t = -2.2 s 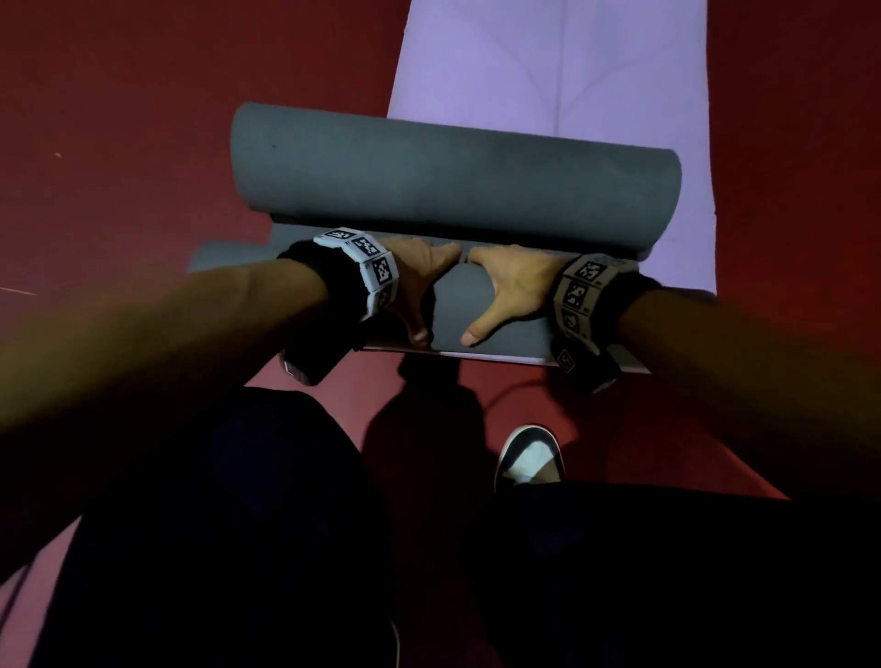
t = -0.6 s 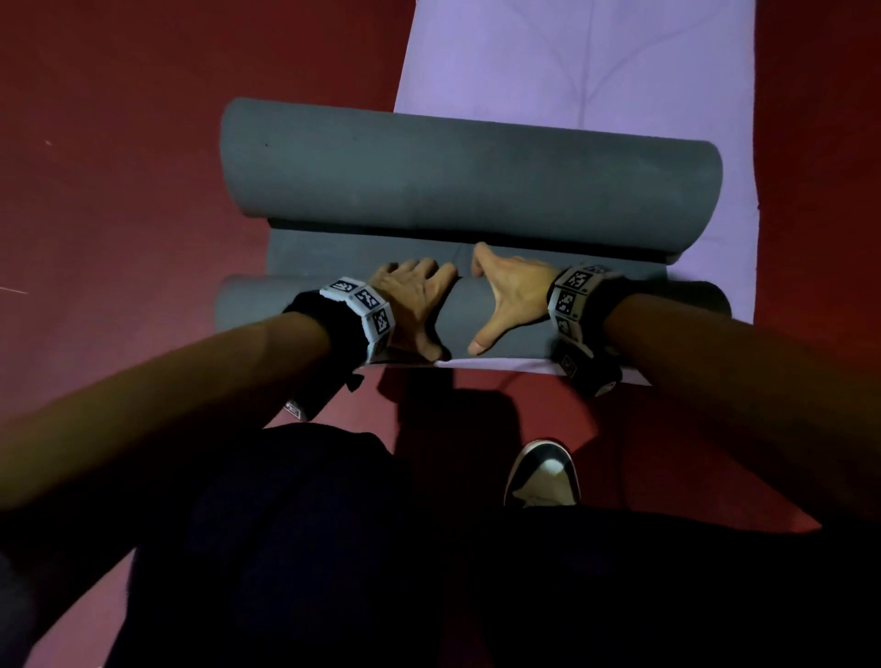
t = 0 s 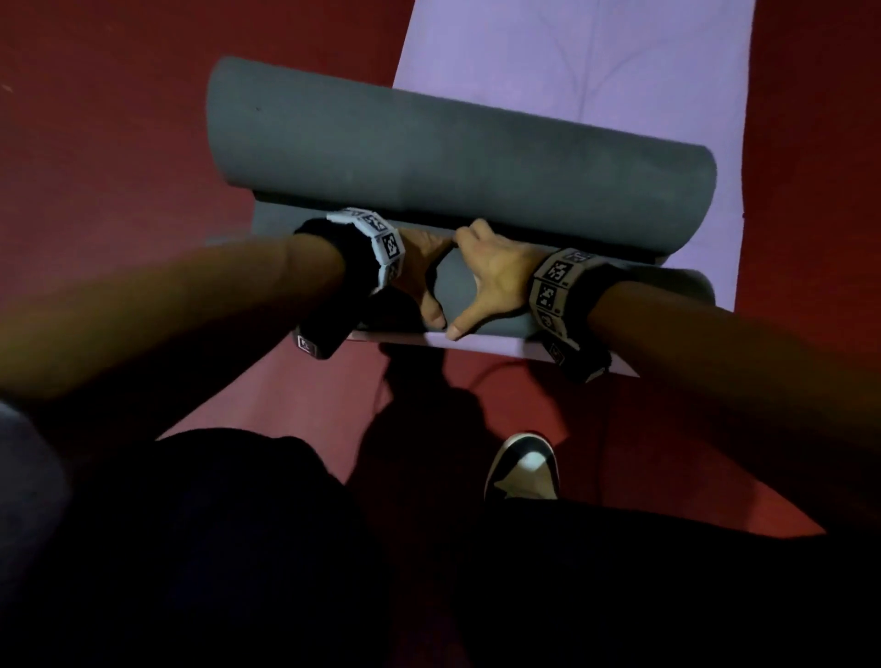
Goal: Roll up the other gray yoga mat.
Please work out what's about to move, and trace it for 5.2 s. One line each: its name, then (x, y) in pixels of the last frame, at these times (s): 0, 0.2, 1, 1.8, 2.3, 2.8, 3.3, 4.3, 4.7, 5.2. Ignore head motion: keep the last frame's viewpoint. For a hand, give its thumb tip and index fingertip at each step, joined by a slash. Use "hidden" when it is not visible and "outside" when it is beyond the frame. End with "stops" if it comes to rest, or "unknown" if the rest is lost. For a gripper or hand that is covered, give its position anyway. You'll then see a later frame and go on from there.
gray yoga mat: (461, 213) (458, 213) (469, 207) (474, 213) (483, 213) (486, 230) (486, 234) (487, 229) (485, 222) (490, 232)
left hand: (452, 334)/(457, 262) (440, 328)/(452, 244) (420, 322)/(453, 245) (426, 311)/(454, 242) (427, 316)/(456, 243) (438, 323)/(469, 270) (444, 338)/(462, 244) (448, 330)/(470, 271) (464, 302)/(464, 238) (443, 324)/(466, 249)
right hand: (449, 335)/(467, 260) (446, 319)/(469, 256) (453, 315)/(480, 256) (467, 321)/(499, 249) (479, 301)/(501, 254) (485, 304)/(507, 257) (488, 287)/(512, 236) (487, 265)/(504, 225) (482, 302)/(512, 242) (493, 292)/(519, 255)

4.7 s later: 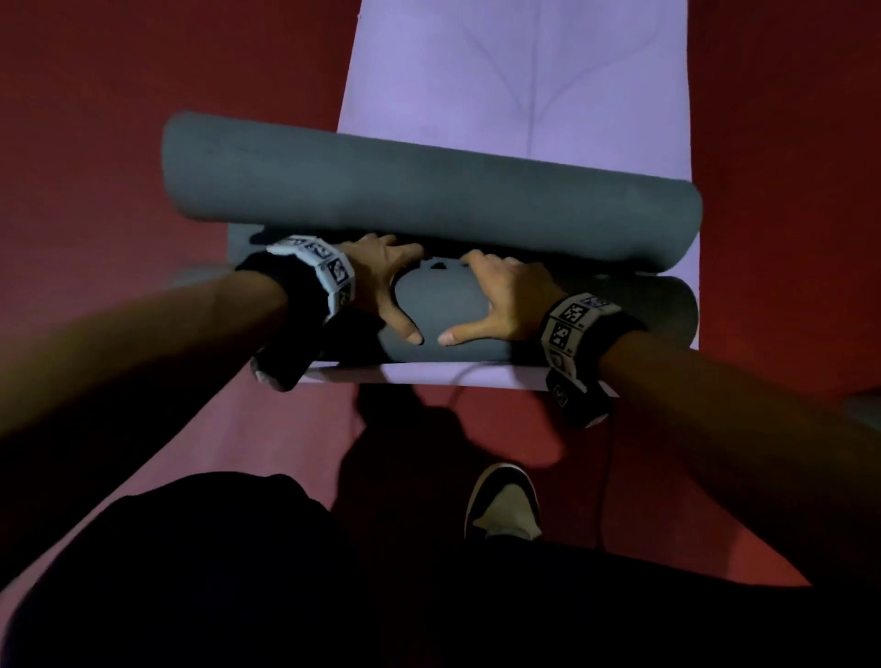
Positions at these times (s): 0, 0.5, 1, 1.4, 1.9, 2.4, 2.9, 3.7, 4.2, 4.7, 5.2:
gray yoga mat: (438, 256) (443, 266) (443, 275) (439, 266) (446, 259) (449, 300) (452, 278) (448, 259) (449, 242) (453, 264) (452, 253)
left hand: (422, 340)/(421, 271) (402, 365)/(422, 285) (409, 361)/(422, 282) (413, 343)/(424, 280) (401, 350)/(422, 256) (409, 382)/(425, 310) (414, 359)/(423, 259) (408, 334)/(417, 242) (420, 317)/(432, 219) (426, 343)/(431, 236) (417, 334)/(430, 221)
right hand: (440, 339)/(469, 272) (451, 328)/(476, 285) (454, 351)/(474, 283) (443, 346)/(466, 261) (452, 330)/(468, 265) (462, 349)/(475, 304) (461, 288)/(479, 273) (452, 327)/(473, 242) (462, 321)/(480, 223) (477, 337)/(479, 245) (477, 319)/(482, 221)

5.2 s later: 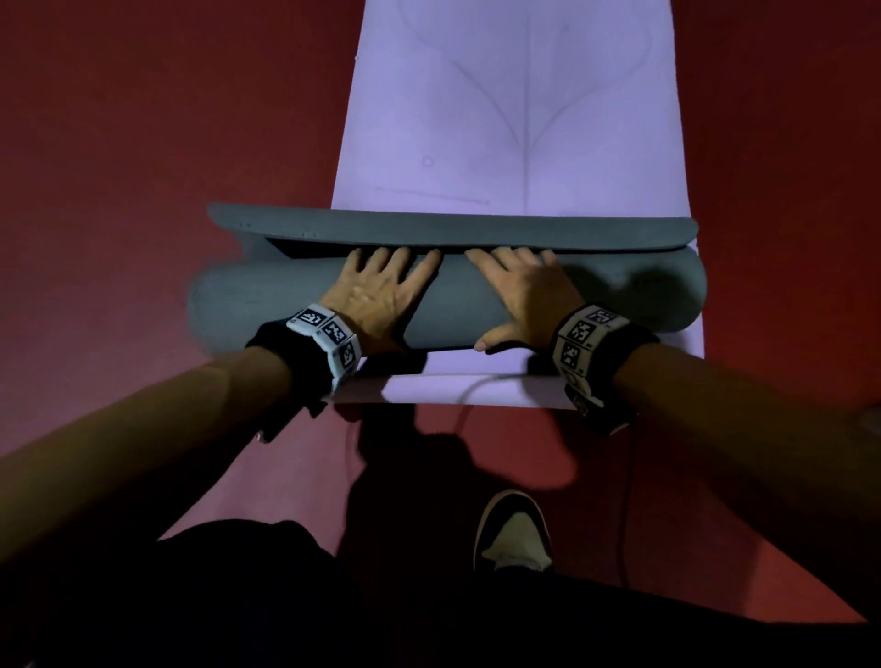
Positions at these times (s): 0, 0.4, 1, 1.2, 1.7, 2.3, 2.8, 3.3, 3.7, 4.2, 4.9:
gray yoga mat: (449, 284) (443, 280) (446, 286) (449, 292) (441, 291) (443, 296) (444, 299) (444, 303) (447, 296) (446, 299) outside
left hand: (418, 364)/(427, 253) (419, 357)/(427, 246) (415, 350)/(413, 259) (416, 353)/(417, 273) (384, 311)/(401, 299) (380, 325)/(390, 266) (473, 329)/(464, 250) (480, 342)/(474, 252) (481, 352)/(478, 258) (479, 354)/(489, 246) (532, 84)/outside
right hand: (476, 347)/(477, 251) (480, 283)/(491, 222) (498, 256)/(483, 252) (500, 289)/(481, 273) (509, 293)/(481, 253) (494, 330)/(472, 292) (484, 300)/(477, 283) (491, 278)/(509, 272) (529, 258)/(527, 321) (514, 267)/(504, 318) outside

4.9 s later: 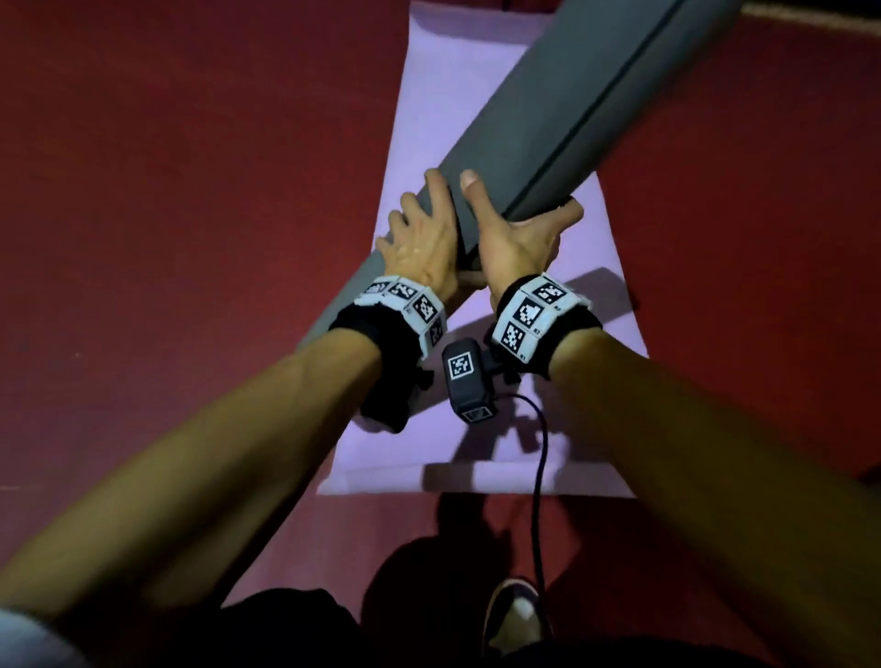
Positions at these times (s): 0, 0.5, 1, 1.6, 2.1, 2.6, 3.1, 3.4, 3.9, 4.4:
gray yoga mat: (496, 179) (428, 97) (466, 143) (470, 107) (461, 132) (487, 165) (472, 154) (473, 177) (485, 177) (679, 212)
left hand: (484, 278)/(429, 176) (449, 235)/(368, 159) (397, 158)/(394, 164) outside outside outside outside outside/(457, 84) (389, 191)/(411, 222) (563, 168)/(544, 193)
right hand: (465, 176)/(542, 196) (382, 192)/(496, 126) (411, 253)/(519, 205) outside/(578, 38) outside outside outside outside (577, 168)/(533, 214) (817, 189)/(714, 211)

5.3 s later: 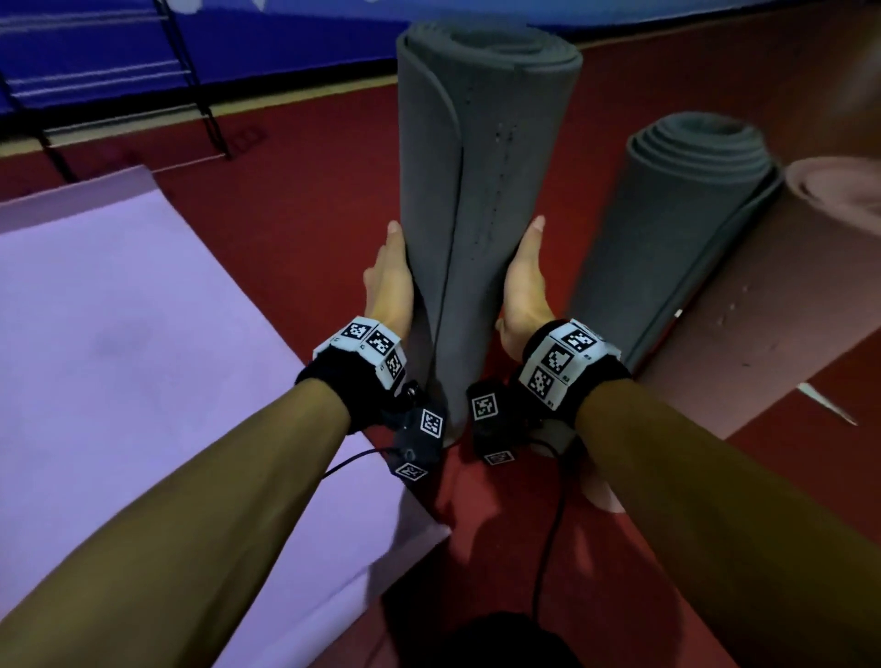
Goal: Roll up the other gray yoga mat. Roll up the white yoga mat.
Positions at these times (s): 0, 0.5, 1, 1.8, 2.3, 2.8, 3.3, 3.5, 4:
gray yoga mat: (465, 227) (502, 228) (522, 239) (514, 238) (466, 358) stops
lavender-white yoga mat: (124, 372) (124, 372) (124, 372) (124, 372) (124, 372) (124, 372) (124, 372) (124, 372) (100, 566)
left hand: (391, 231)/(406, 250) (449, 209)/(457, 229) (458, 232)/(456, 232) (456, 247)/(453, 250) (306, 336)/(339, 353) (124, 476)/(159, 495) (132, 647)/(107, 615) outside/(112, 647) outside
right hand: (536, 207)/(501, 232) (546, 214)/(535, 238) (544, 238)/(549, 260) (532, 242)/(522, 273) (372, 307)/(371, 333) (149, 447)/(171, 446) (139, 619)/(146, 565) (151, 638)/(160, 585) outside/(266, 666)

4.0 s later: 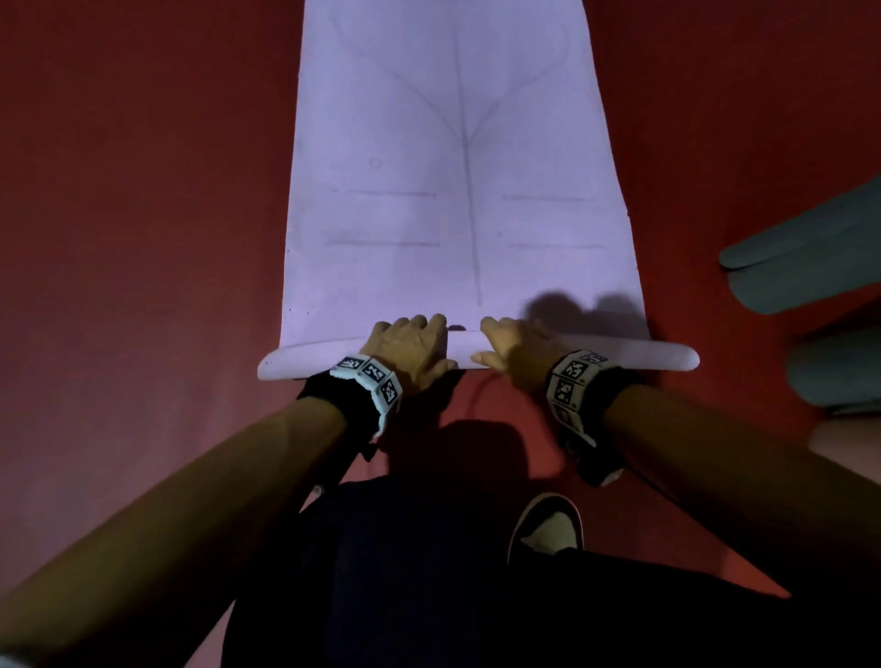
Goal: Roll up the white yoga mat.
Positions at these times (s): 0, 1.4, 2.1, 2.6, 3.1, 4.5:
lavender-white yoga mat: (463, 152) (434, 151) (427, 167) (430, 172) (427, 188) (439, 218)
left hand: (454, 364)/(436, 330) (420, 360)/(419, 334) (403, 372)/(409, 349) (417, 365)/(424, 347) (412, 383)/(417, 356) (427, 420)/(435, 364)
right hand: (475, 359)/(493, 345) (451, 382)/(449, 359) (442, 384)/(439, 336) (451, 381)/(450, 334) (451, 398)/(443, 350) (458, 419)/(453, 377)

